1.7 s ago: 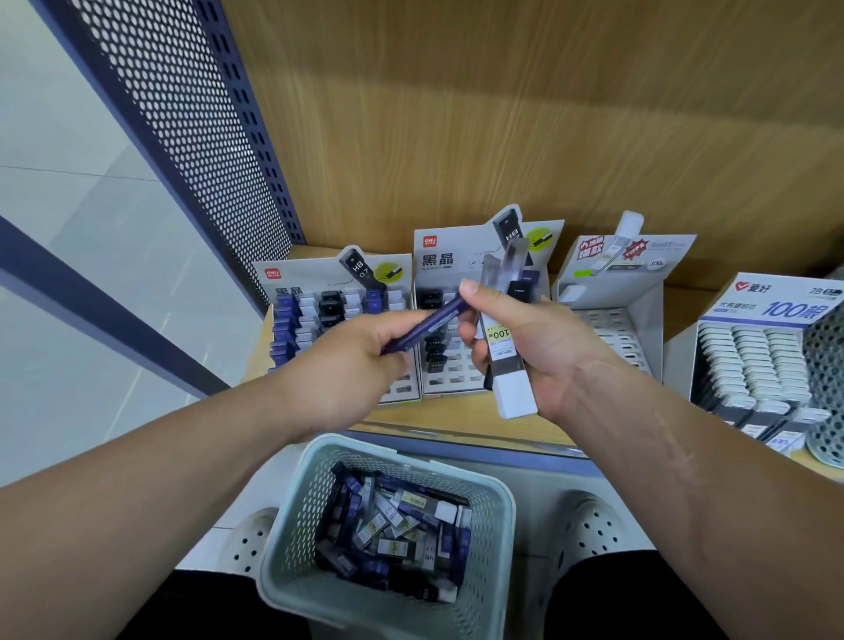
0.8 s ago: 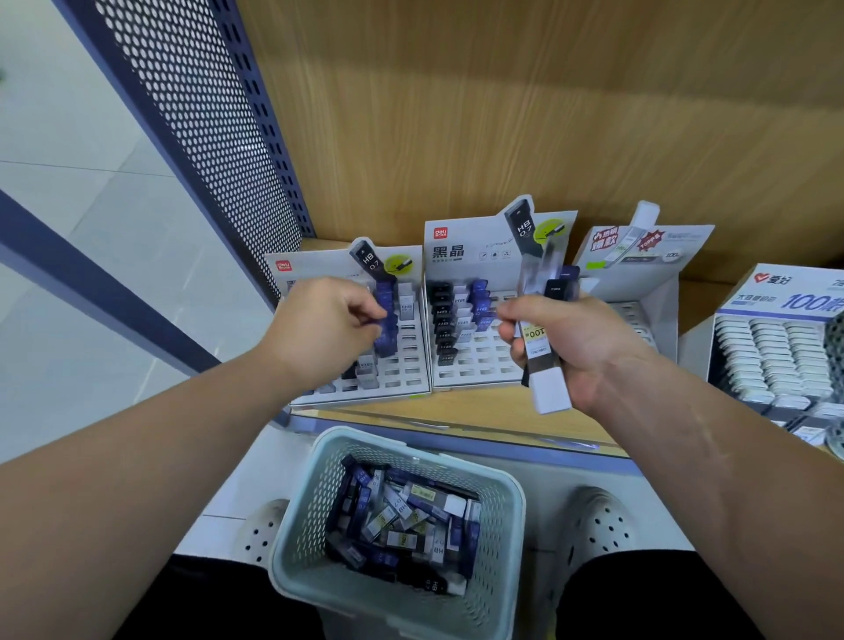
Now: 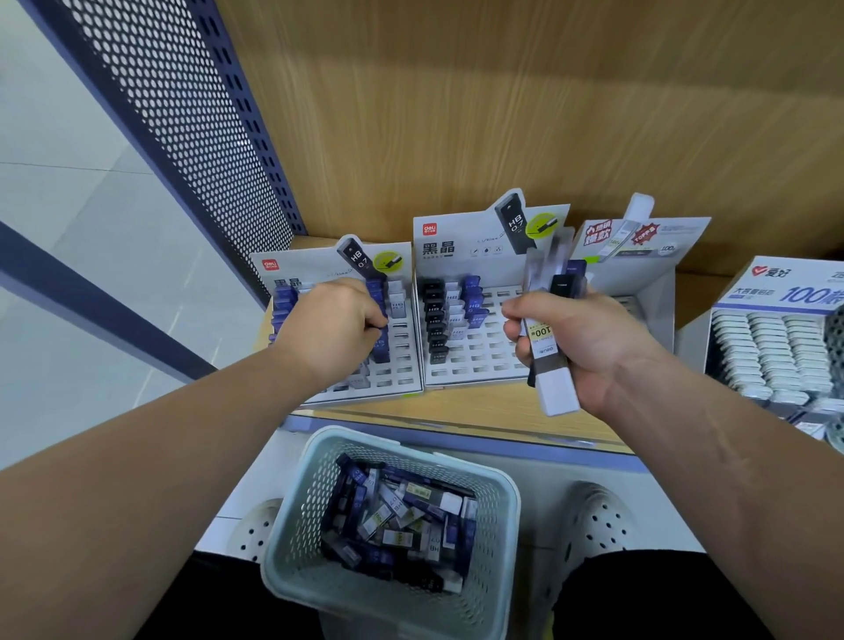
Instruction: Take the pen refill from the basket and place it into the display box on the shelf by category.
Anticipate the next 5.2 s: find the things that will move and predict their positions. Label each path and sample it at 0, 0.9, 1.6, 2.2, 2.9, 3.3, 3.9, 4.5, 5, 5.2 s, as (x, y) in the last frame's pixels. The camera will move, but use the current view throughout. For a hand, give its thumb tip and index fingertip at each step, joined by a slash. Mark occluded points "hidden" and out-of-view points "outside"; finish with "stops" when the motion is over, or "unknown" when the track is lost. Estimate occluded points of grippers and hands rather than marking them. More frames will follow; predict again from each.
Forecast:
white-capped refill case with yellow label: (545, 346) (551, 323) (567, 305) (632, 307) (627, 281) (625, 285) (611, 299) (598, 312) stops
clear refill case: hidden hidden hidden hidden hidden hidden hidden hidden (736, 352) (701, 356)
black refill case: (561, 288) (597, 280) (716, 358) (797, 409) (758, 401) (755, 404) (758, 400) (748, 392) (726, 402) (713, 410)
white display box with red starburst: (630, 293) (630, 293) (630, 293) (630, 293) (630, 293) (630, 293) (630, 293) (623, 318) (634, 336) (671, 334)
left hand: (369, 330)/(384, 327) (550, 388)/(532, 401) (518, 355)/(515, 346) (603, 285)/(593, 303) (615, 273)/(610, 275) (613, 273)/(607, 278) (581, 308)/(598, 278) (557, 322)/(558, 332) (596, 318)/(569, 338) (678, 319)/(653, 334)
right hand: (499, 307)/(510, 292) (533, 276)/(548, 269) (679, 305)/(696, 293) (752, 355)/(769, 352) (717, 349)/(724, 341) (713, 352)/(717, 340) (714, 350)/(722, 339) (700, 347)/(717, 343) (667, 356)/(674, 349) (643, 367)/(645, 357)

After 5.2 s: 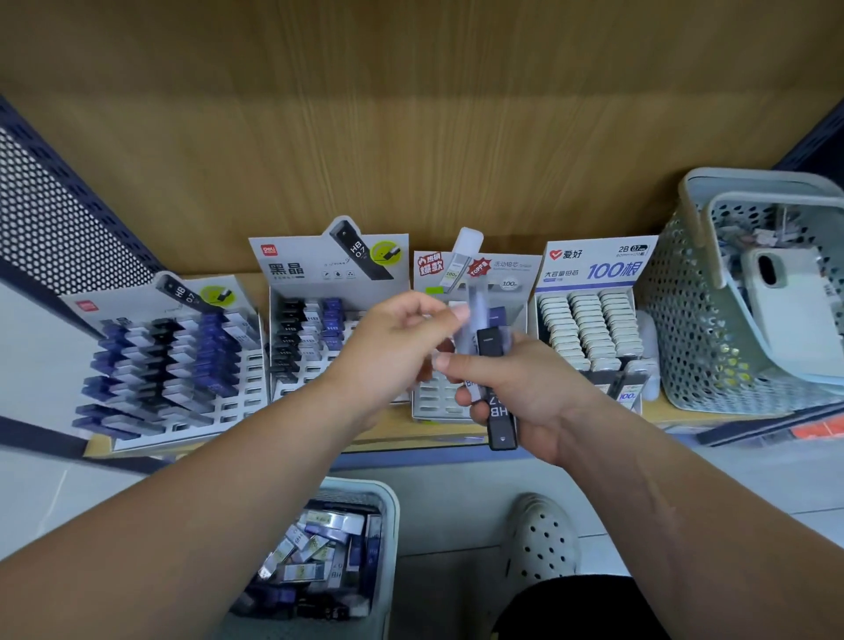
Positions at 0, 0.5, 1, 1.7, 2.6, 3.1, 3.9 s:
clear refill case: (464, 340) (431, 376) (378, 422) (302, 352) hidden hidden (298, 349)
clear refill case: hidden hidden hidden (428, 323) (393, 335) (397, 347) (317, 406)
black refill case: (496, 389) (486, 390) (444, 393) (446, 393) (433, 410) (445, 413) (445, 394)
blue refill case: hidden hidden hidden (445, 327) (416, 346) (422, 344) (446, 329)
left hand: (461, 308)/(452, 325) (413, 354)/(387, 364) (383, 411)/(404, 370) (295, 353)/(300, 347) (333, 311)/(349, 311) (382, 365)/(381, 355) (311, 405)/(321, 378)
right hand: (429, 359)/(438, 349) (426, 346)/(430, 344) (390, 353)/(401, 353) (394, 359)/(401, 359) (373, 389)/(378, 379) (381, 398)/(371, 386) (405, 373)/(409, 362)

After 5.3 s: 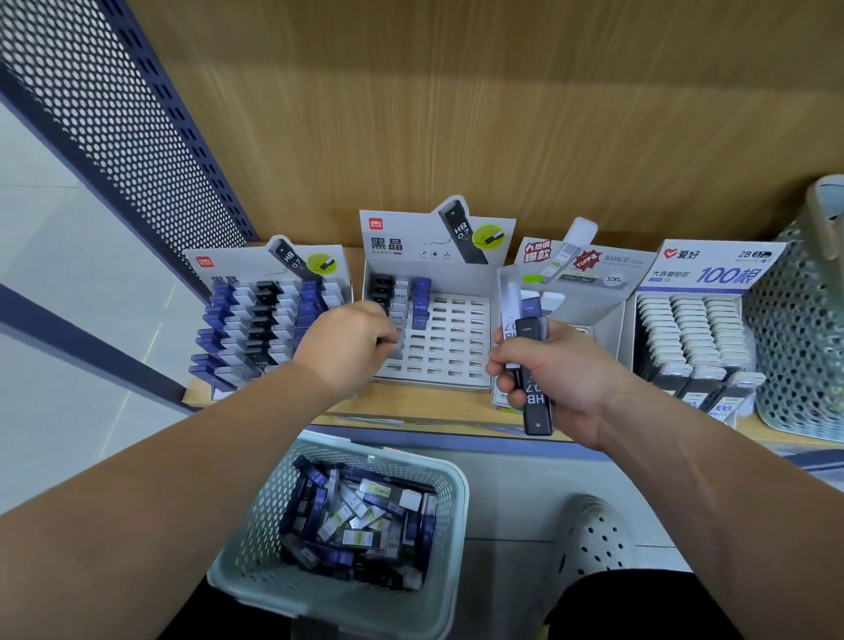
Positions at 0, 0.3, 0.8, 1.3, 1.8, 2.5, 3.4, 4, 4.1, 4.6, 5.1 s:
clear refill case: (510, 303) (487, 308) (371, 370) (279, 359) (345, 324) (318, 292) (327, 304) hidden hidden hidden hidden
black refill case: hidden hidden hidden (377, 343) (378, 300) (428, 280) (439, 272) (420, 299) (412, 316) (399, 279) (378, 317)
black refill case: (533, 376) (520, 381) (453, 435) (414, 386) (412, 353) (452, 333) (462, 327) (453, 337) (445, 341) (473, 321) (456, 316)
blue refill case: (531, 311) (510, 312) (403, 359) (395, 299) (398, 275) (447, 267) (459, 260) (433, 269) (421, 275) (471, 259) (468, 247)
left hand: (388, 344)/(391, 348) (395, 346)/(401, 353) (345, 337)/(359, 340) (236, 361)/(194, 371) (348, 337)/(348, 333) (312, 269)/(322, 254) (317, 296)/(319, 299) (376, 249)/(378, 279) (400, 265)/(404, 280) (367, 267)/(370, 258) (380, 320)/(385, 284)
right hand: (487, 355)/(493, 342) (469, 359)/(472, 345) (396, 439)/(385, 417) (332, 353)/(333, 346) (347, 324)/(352, 324) (401, 303)/(405, 302) (409, 296)/(415, 294) (403, 322)/(391, 309) (393, 328)/(380, 316) (420, 276)/(409, 285) (403, 290)/(428, 272)

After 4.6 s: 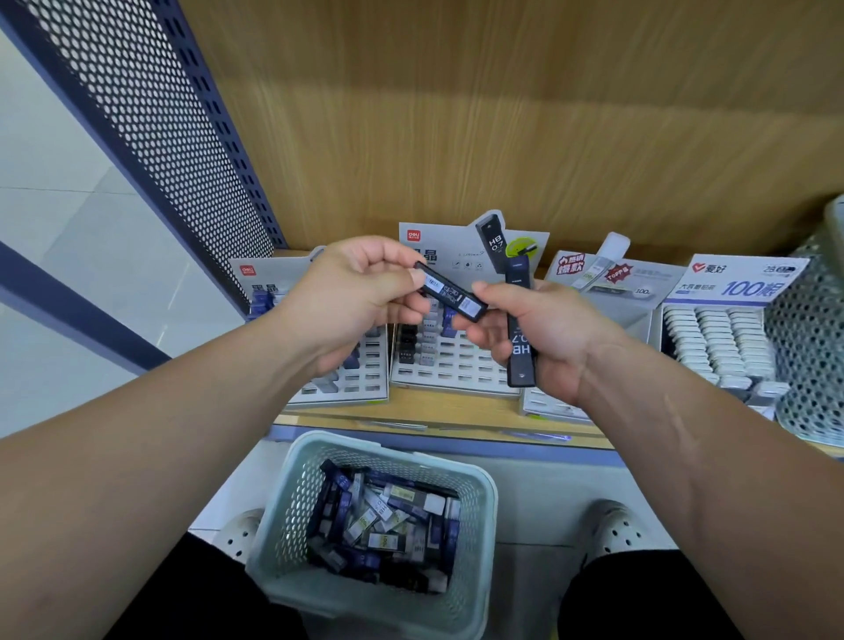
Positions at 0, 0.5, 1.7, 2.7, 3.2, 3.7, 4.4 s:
black refill case: (450, 292) (430, 328) (403, 357) stops
black refill case: (520, 333) (505, 328) (535, 337) (498, 314) (427, 286) (279, 350) (295, 370)
clear refill case: hidden hidden hidden (500, 344) (512, 330) (480, 345) (467, 336)
blue refill case: (518, 273) (518, 262) (538, 276) (512, 344) (519, 275) (471, 286) hidden
left hand: (419, 281)/(422, 272) (432, 330)/(435, 297) (394, 353)/(396, 353) (479, 348)/(475, 367) (389, 280)/(391, 282) (268, 340)/(262, 330) (278, 369)/(274, 370)
right hand: (469, 289)/(457, 297) (454, 303)/(479, 286) (493, 318)/(502, 300) (484, 253)/(476, 283) (460, 269)/(479, 288) (425, 293)/(435, 313) (424, 268)/(424, 308)

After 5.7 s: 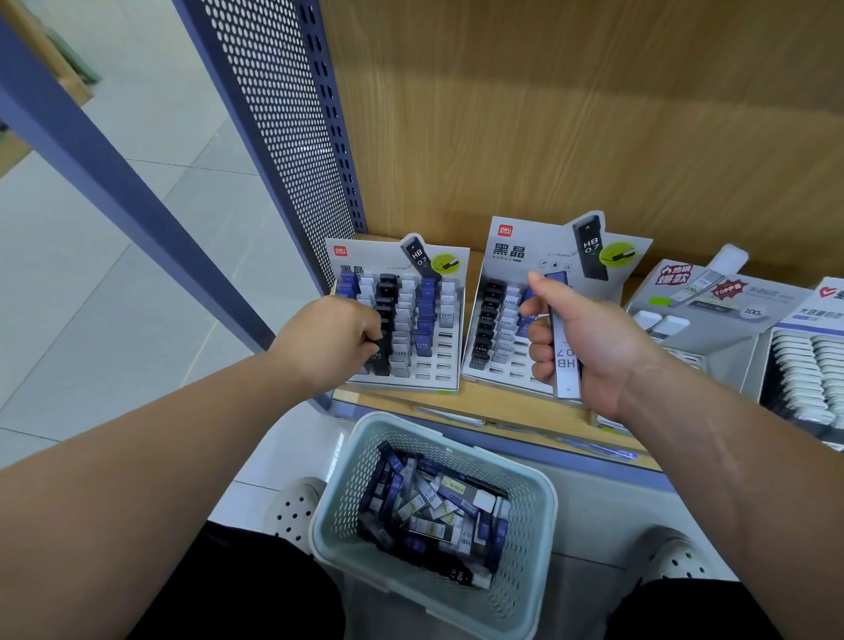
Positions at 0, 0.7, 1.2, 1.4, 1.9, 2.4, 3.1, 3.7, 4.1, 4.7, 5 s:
clear refill case: (563, 343) (552, 336) (517, 320) (518, 317) (457, 290) (443, 315) hidden hidden hidden (456, 317) (456, 317)
blue refill case: (558, 284) (563, 347) (531, 329) (529, 325) (574, 332) (613, 338) (575, 344) (465, 315) (441, 346) (427, 350) (424, 351)
left hand: (371, 342)/(373, 345) (360, 346)/(360, 361) (469, 323)/(461, 341) (483, 356)/(482, 355) (429, 264)/(438, 268) (444, 305)/(439, 315) (497, 272)/(483, 305) (411, 324)/(409, 319) (348, 338)/(339, 295) (336, 331)/(334, 290) (339, 332)/(336, 288)
right hand: (523, 274)/(521, 309) (548, 270)/(544, 306) (553, 250)/(527, 290) (550, 246)/(523, 281) (545, 276)/(535, 306) (606, 271)/(574, 313) (552, 306)/(534, 320) (491, 310)/(504, 297) (454, 324)/(441, 314) (436, 339)/(433, 336) (434, 349)/(420, 336)

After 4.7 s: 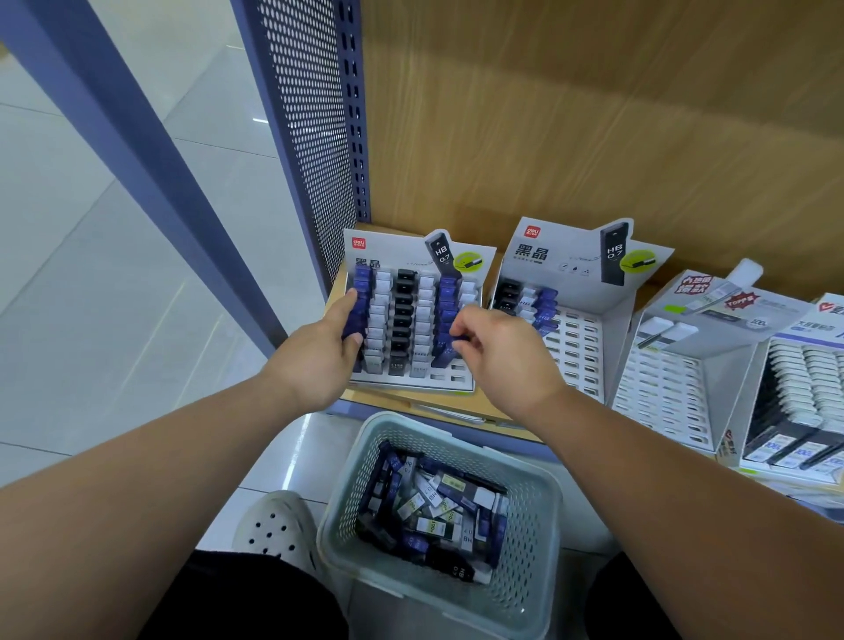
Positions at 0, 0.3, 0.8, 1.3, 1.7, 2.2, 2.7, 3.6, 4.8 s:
bunch of assorted refill cases: (434, 511) (434, 511) (434, 511) (434, 511) (418, 506) (421, 505) (410, 503) (396, 489) (387, 487)
left hand: (354, 330)/(350, 285) (359, 331)/(352, 283) (341, 428)/(336, 434) (326, 505)/(327, 477) (337, 504)/(341, 483) (340, 506)/(344, 486) (341, 505)/(341, 488) stops
right hand: (460, 341)/(457, 338) (457, 350)/(441, 336) (476, 506)/(476, 495) (449, 512)/(503, 500) (444, 511)/(505, 502) (428, 530)/(480, 513) (414, 507)/(437, 494) (367, 464)/(413, 464) (354, 481)/(380, 468)

